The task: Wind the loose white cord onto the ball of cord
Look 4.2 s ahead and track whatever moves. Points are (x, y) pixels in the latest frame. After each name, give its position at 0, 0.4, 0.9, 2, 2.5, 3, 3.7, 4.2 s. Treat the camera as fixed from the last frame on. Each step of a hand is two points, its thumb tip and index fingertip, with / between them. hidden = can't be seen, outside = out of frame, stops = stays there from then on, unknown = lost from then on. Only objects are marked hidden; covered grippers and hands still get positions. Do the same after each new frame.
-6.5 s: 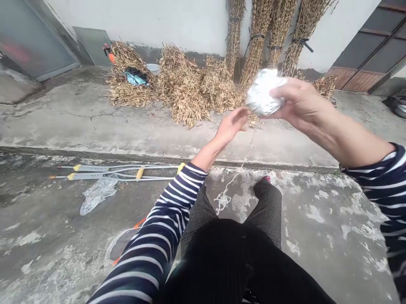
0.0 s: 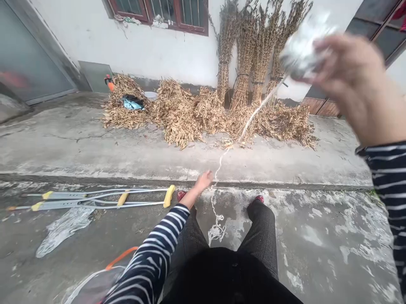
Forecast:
ball of white cord: (306, 48) (249, 139) (259, 143) (250, 137) (255, 134) (271, 117) (238, 183) (237, 187)
left hand: (216, 177)/(217, 173) (250, 148)/(248, 144) (247, 157)/(246, 163) (247, 153)/(244, 141) (243, 159)/(245, 161) (236, 177)/(234, 180) (226, 157)/(225, 164) (232, 179)/(229, 184)
right hand: (316, 49)/(319, 40) (254, 139)/(248, 133) (266, 143)/(257, 137) (252, 139)/(254, 128) (256, 138)/(256, 127) (269, 124)/(273, 114) (240, 189)/(239, 176) (241, 193)/(235, 174)

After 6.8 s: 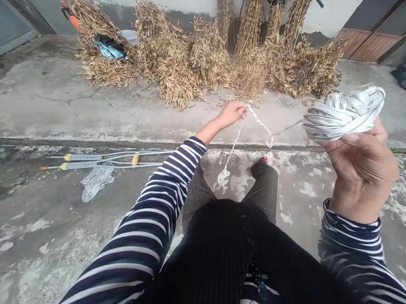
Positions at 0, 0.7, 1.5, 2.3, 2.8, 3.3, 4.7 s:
ball of white cord: (343, 115) (361, 97) (291, 106) outside hidden hidden outside
left hand: (244, 112)/(246, 118) (228, 145)/(225, 146) (271, 122)/(270, 131) (230, 155)/(226, 160) (253, 150)/(255, 153) unknown
right hand: (333, 139)/(346, 123) (346, 129)/(365, 105) (293, 117)/(289, 95) outside unknown

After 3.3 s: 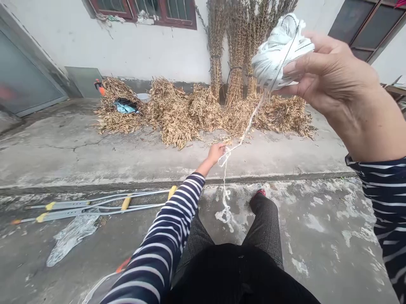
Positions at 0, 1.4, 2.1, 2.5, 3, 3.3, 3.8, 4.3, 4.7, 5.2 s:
ball of white cord: (282, 55) (292, 85) (254, 122) (249, 126) (254, 148) (256, 161) (267, 145) (280, 150) (272, 153) (253, 155)
right hand: (280, 76)/(281, 39) (291, 93)/(290, 71) (257, 128)/(252, 113) (253, 132)/(246, 115) (260, 155)/(252, 135) (260, 167)/(255, 148) (272, 152)/(269, 136) (284, 158)/(285, 135) (276, 159)/(271, 141) (257, 163)/(251, 145)

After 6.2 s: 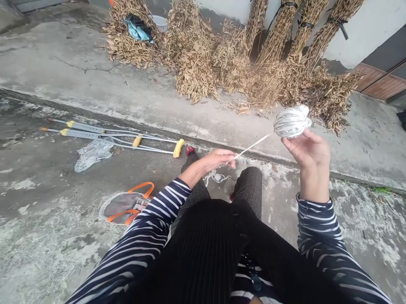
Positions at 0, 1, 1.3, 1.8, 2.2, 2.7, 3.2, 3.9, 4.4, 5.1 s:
ball of white cord: (292, 122) (366, 107) (289, 120) (279, 127) (280, 126) (280, 123) (273, 126) (284, 145) (299, 138) outside
left hand: (236, 158)/(236, 161) (223, 133)/(227, 132) (266, 139)/(270, 130) (264, 142)/(262, 145) (256, 154)/(256, 149) (251, 148)/(248, 154) (241, 158)/(240, 161) (232, 168)/(233, 171) (217, 156)/(212, 162) (217, 143)/(214, 146)
right hand: (297, 130)/(297, 116) (373, 126)/(389, 102) (291, 131)/(294, 113) (284, 135)/(284, 120) (283, 133)/(288, 119) (281, 133)/(287, 116) (272, 138)/(282, 122) (283, 154)/(292, 146) (299, 146)/(308, 144) outside

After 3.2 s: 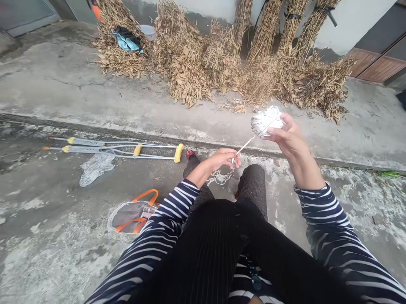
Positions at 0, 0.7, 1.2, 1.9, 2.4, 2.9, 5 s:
ball of white cord: (266, 122) (280, 139) (295, 131) outside (376, 55) (274, 67) outside
left hand: (240, 156)/(239, 159) (232, 167)/(233, 171) (215, 157)/(212, 163) (215, 144)/(212, 147) (239, 119)/(237, 121) (269, 100)/(265, 100) (273, 106)/(276, 112)
right hand: (266, 133)/(275, 116) (279, 148)/(288, 139) (295, 138)/(304, 136) outside (374, 81)/(372, 52) (271, 82)/(271, 63) outside

